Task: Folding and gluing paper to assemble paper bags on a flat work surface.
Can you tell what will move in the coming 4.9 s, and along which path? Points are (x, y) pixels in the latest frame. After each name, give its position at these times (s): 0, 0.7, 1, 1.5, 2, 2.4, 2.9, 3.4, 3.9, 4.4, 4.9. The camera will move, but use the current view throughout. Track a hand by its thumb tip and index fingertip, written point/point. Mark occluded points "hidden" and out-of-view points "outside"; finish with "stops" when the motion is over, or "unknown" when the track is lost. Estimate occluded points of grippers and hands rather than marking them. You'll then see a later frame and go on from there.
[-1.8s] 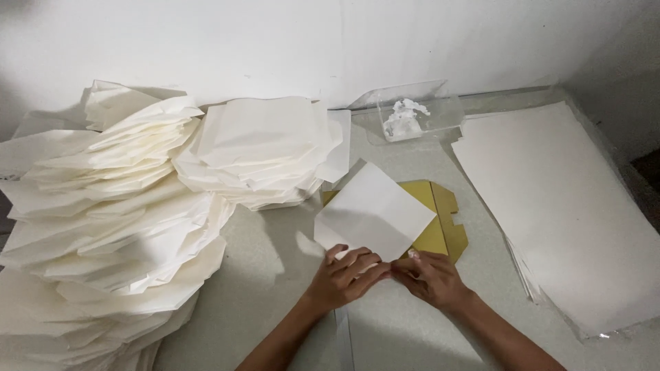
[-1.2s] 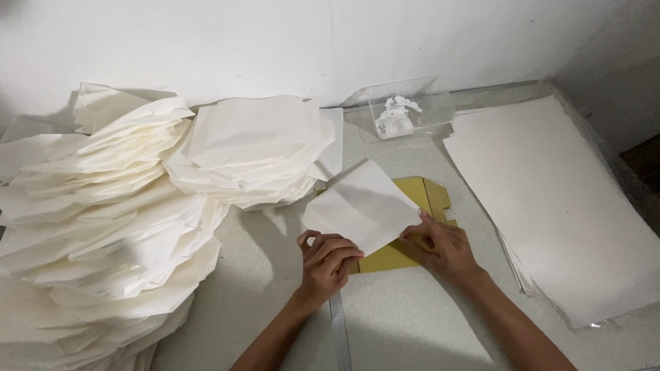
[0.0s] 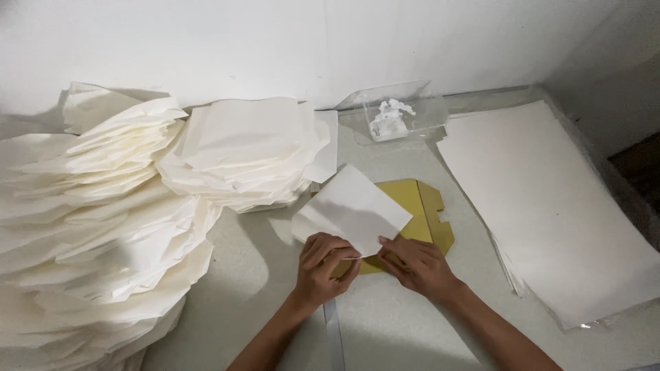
white paper bag: (352, 213) (364, 212) (365, 217) (350, 223) (349, 219) (363, 210) (375, 194) (382, 201) (371, 203) (375, 206) (376, 207)
left hand: (359, 254)/(356, 253) (364, 261)/(361, 264) (366, 262)/(364, 266) (334, 260)/(333, 261) (284, 241)/(283, 241) (295, 229)/(295, 226) (331, 228)/(299, 203) (364, 251)/(369, 244) (357, 247)/(361, 246) (362, 252)/(361, 251) (364, 258)/(368, 250)
right hand: (374, 261)/(381, 240) (372, 268)/(373, 262) (372, 267)/(377, 257) (393, 246)/(399, 240) (435, 211)/(446, 199) (405, 235)/(432, 185) (416, 218)/(445, 181) (413, 217)/(440, 182) (375, 267)/(379, 237) (373, 257)/(369, 246) (381, 258)/(373, 245)

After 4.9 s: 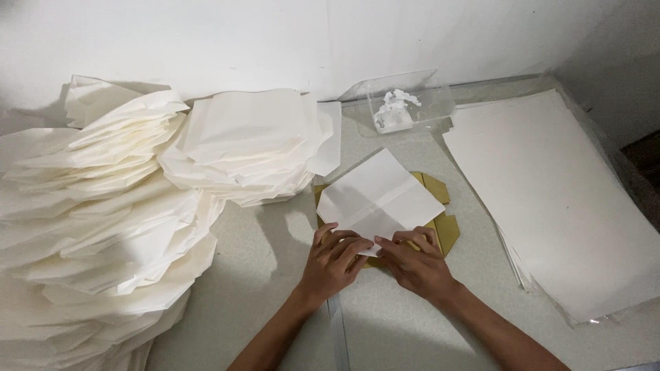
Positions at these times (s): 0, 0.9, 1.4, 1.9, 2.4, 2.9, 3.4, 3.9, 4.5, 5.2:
white paper bag: (379, 201) (375, 199) (374, 201) (370, 204) (356, 214) (352, 210) (357, 197) (360, 196) (367, 204) (367, 206)
left hand: (367, 252)/(371, 244) (373, 256)/(374, 255) (370, 253)/(375, 254) (373, 253)/(369, 249) (356, 252)/(359, 255) (342, 246)/(347, 253) (351, 235)/(353, 241) (354, 233)/(355, 241) (366, 251)/(367, 251) (370, 255)/(368, 258)
right hand: (385, 252)/(377, 239) (382, 245)/(377, 236) (384, 250)/(383, 230) (394, 238)/(394, 219) (396, 237)/(403, 215) (420, 216)/(427, 195) (423, 206)/(429, 186) (429, 205)/(429, 204) (396, 236)/(388, 226) (378, 252)/(380, 245)

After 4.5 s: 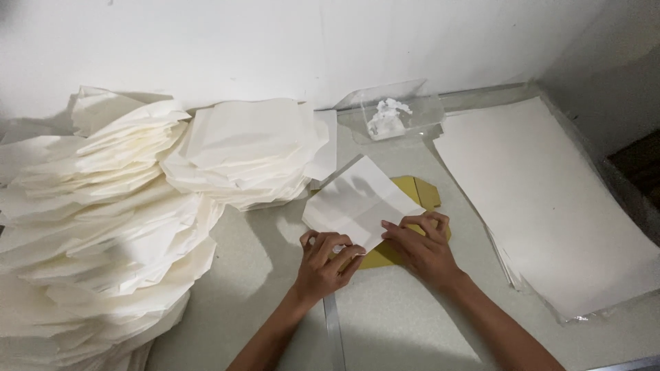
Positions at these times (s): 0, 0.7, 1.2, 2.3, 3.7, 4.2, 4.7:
white paper bag: (362, 206) (361, 208) (350, 215) (365, 197) (375, 195) (395, 199) (396, 202)
left hand: (361, 252)/(362, 252) (364, 256)/(363, 258) (351, 256)/(349, 257) (362, 248)/(361, 247) (364, 252)/(368, 255) (355, 238)/(356, 234) (354, 237)/(352, 222)
right hand: (390, 237)/(382, 227) (373, 253)/(374, 245) (413, 211)/(420, 191) (374, 257)/(365, 233) (386, 240)/(377, 220) (371, 247)/(355, 235) (370, 250)/(356, 224)

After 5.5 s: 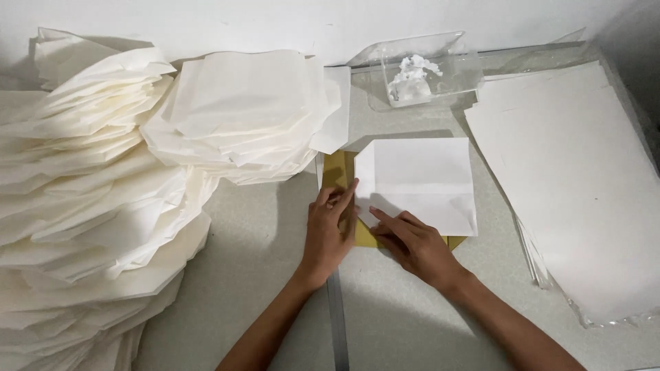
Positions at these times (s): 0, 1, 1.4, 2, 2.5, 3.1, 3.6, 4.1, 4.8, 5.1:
white paper bag: (416, 188) (419, 184) (418, 185) (411, 174) (406, 174) (410, 174) (403, 167) (389, 168) stops
left hand: (354, 210)/(357, 181) (366, 215)/(355, 179) (363, 212)/(360, 181) (361, 210)/(354, 182) (371, 215)/(354, 174) (351, 197)/(342, 167) (362, 206)/(355, 196) (372, 219)/(367, 182) (364, 210)/(369, 187) (370, 216)/(368, 189)
right hand: (381, 238)/(370, 210) (382, 241)/(369, 215) (383, 246)/(369, 225) (399, 244)/(369, 223) (404, 234)/(376, 220) (397, 240)/(369, 225) (398, 233)/(380, 209) (398, 225)/(383, 196) (396, 256)/(365, 221) (393, 236)/(377, 202)

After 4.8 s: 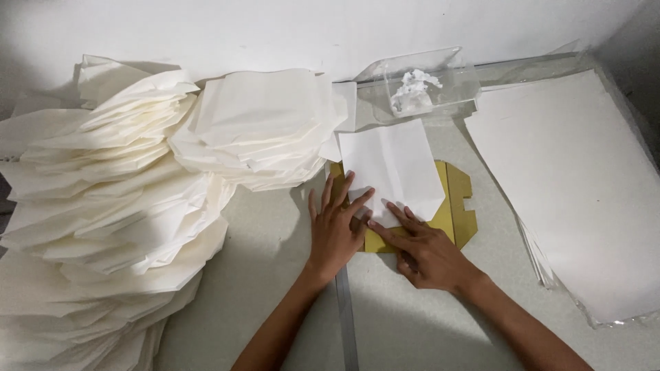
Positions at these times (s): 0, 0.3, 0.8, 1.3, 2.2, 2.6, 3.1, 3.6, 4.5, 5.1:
white paper bag: (390, 173) (389, 175) (388, 173) (387, 173) (388, 181) (392, 184) (393, 183) (406, 193) (392, 182) (388, 179)
left hand: (369, 214)/(374, 192) (375, 219)/(372, 194) (402, 254)/(372, 209) (413, 256)/(391, 214) (375, 240)/(376, 225) (375, 238)/(369, 223) (375, 237)/(379, 228) (378, 243)/(386, 237) (379, 240)/(383, 232) (384, 233)/(385, 223)
right hand: (400, 256)/(369, 222) (397, 238)/(380, 205) (389, 240)/(397, 198) (390, 240)/(399, 196) (393, 234)/(381, 207) (393, 236)/(387, 201) (392, 236)/(384, 206) (394, 230)/(382, 211) (391, 240)/(385, 219) (392, 235)/(382, 216)

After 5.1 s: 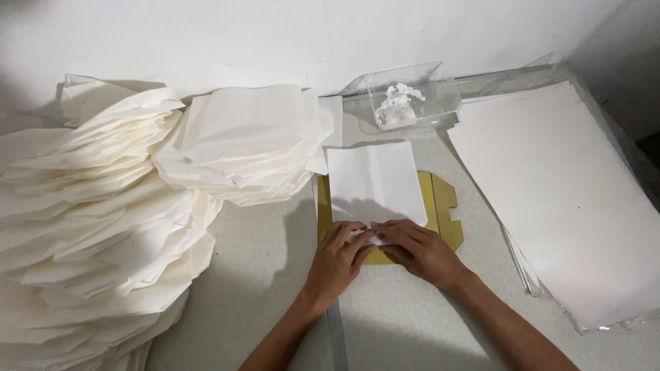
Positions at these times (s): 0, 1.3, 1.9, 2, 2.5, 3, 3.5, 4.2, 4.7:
left hand: (372, 244)/(373, 234) (366, 252)/(348, 226) (387, 259)/(378, 224) (387, 258)/(376, 222) (384, 258)/(366, 220) (365, 241)/(348, 215) (347, 233)/(347, 218) (370, 248)/(376, 232) (362, 241)/(349, 215)
right hand: (381, 246)/(370, 227) (402, 229)/(400, 197) (393, 237)/(394, 201) (393, 237)/(394, 200) (394, 238)/(392, 198) (394, 234)/(392, 198) (397, 231)/(395, 197) (389, 246)/(386, 206) (391, 249)/(386, 203)

